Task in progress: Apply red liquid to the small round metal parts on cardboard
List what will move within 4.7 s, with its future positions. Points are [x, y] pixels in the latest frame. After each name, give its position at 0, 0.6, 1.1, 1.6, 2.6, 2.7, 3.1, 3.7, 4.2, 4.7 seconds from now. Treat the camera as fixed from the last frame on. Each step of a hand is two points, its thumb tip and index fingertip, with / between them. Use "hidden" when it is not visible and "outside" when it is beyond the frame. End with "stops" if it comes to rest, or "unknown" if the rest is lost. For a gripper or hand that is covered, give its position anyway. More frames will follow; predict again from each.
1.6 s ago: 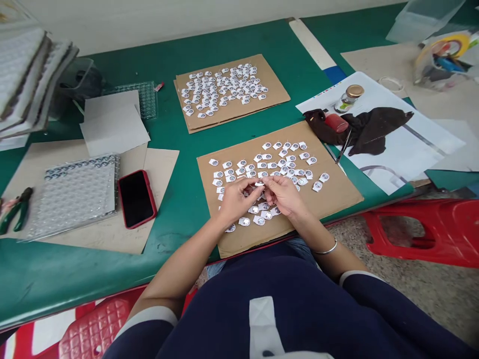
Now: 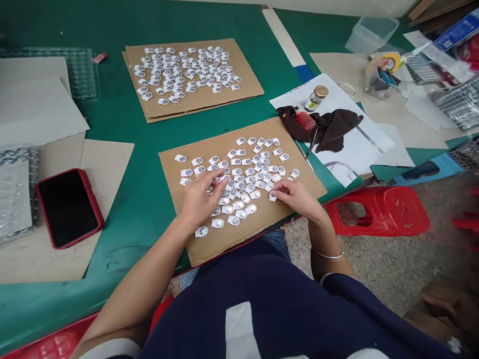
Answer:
small round metal part on white tab: [276, 178] [275, 179] [226, 188] [216, 200] [219, 203] [217, 205] [277, 183] [278, 193] stops
left hand: [226, 181]/[226, 172] [228, 185]/[231, 180] [228, 180]/[227, 184] [227, 183]/[224, 188] [231, 187]/[226, 193] [231, 187]/[227, 193] [214, 173]/[215, 179] [197, 186]/[200, 148] [215, 203]/[166, 143] [224, 197]/[175, 142]
right hand: [274, 192]/[274, 193] [277, 179]/[278, 179] [227, 189]/[230, 187] [223, 203]/[226, 193] [219, 207]/[217, 198] [219, 210]/[214, 203] [277, 188]/[275, 181] [265, 167]/[266, 163] [256, 167]/[261, 164] [255, 166]/[262, 165]

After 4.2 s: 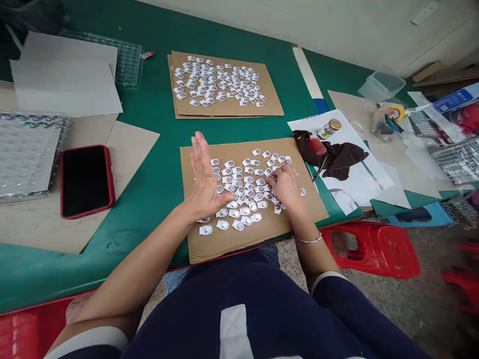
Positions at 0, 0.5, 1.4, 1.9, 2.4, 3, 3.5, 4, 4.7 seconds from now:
small round metal part on white tab: hidden [269, 179] [237, 178] [237, 177] [248, 164] [263, 157] hidden hidden hidden
left hand: [237, 201]/[207, 139] [242, 199]/[213, 140] [239, 185]/[234, 177] [238, 185]/[232, 178] [236, 181]/[231, 168] [217, 163]/[213, 157] [175, 147]/[178, 149] [174, 202]/[177, 200] [182, 194]/[182, 194]
right hand: [267, 178]/[272, 176] [267, 177]/[273, 178] [238, 169]/[237, 181] [238, 169]/[237, 183] [247, 160]/[247, 174] [263, 152]/[269, 160] [311, 182]/[312, 188] [312, 179]/[312, 180] [321, 177]/[320, 178]

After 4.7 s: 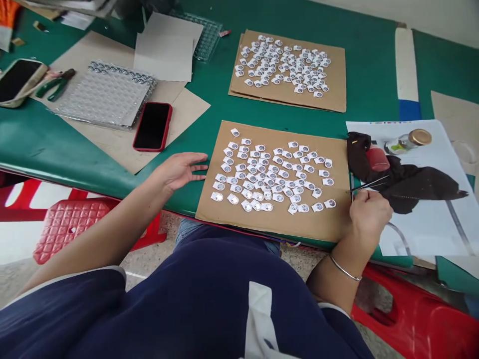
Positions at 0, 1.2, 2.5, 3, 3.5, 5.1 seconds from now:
brown cardboard sheet with small parts: [278, 178] [257, 177] [203, 68] [242, 62] [284, 66] [282, 69]
left hand: [206, 155]/[207, 156] [195, 158]/[198, 149] [142, 44]/[149, 52] unknown
right hand: [363, 193]/[362, 195] [334, 195]/[331, 195] [275, 55]/[278, 59] [309, 55]/[309, 61] [345, 70]/[345, 75] [321, 67]/[326, 65]

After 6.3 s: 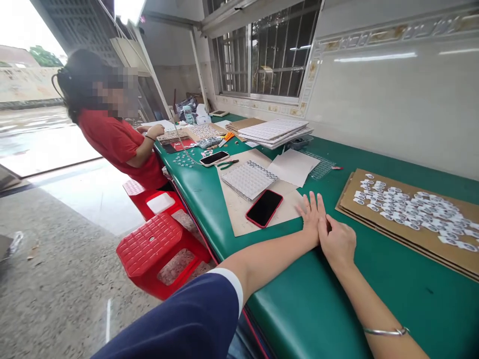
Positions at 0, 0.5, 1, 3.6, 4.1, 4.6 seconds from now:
left hand: [322, 213]/[319, 195] [326, 209]/[321, 191] [347, 223]/[344, 196] [342, 238]/[357, 224] stops
right hand: [322, 220]/[324, 217] [327, 215]/[326, 215] [336, 215]/[333, 223] unknown

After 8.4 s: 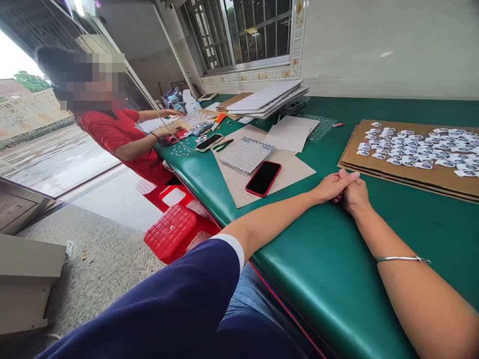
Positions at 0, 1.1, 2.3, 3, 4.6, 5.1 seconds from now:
left hand: [358, 174]/[347, 191] [360, 174]/[352, 190] [368, 191]/[376, 171] [369, 190]/[378, 164] [352, 167]/[367, 174] [328, 197]/[320, 167]

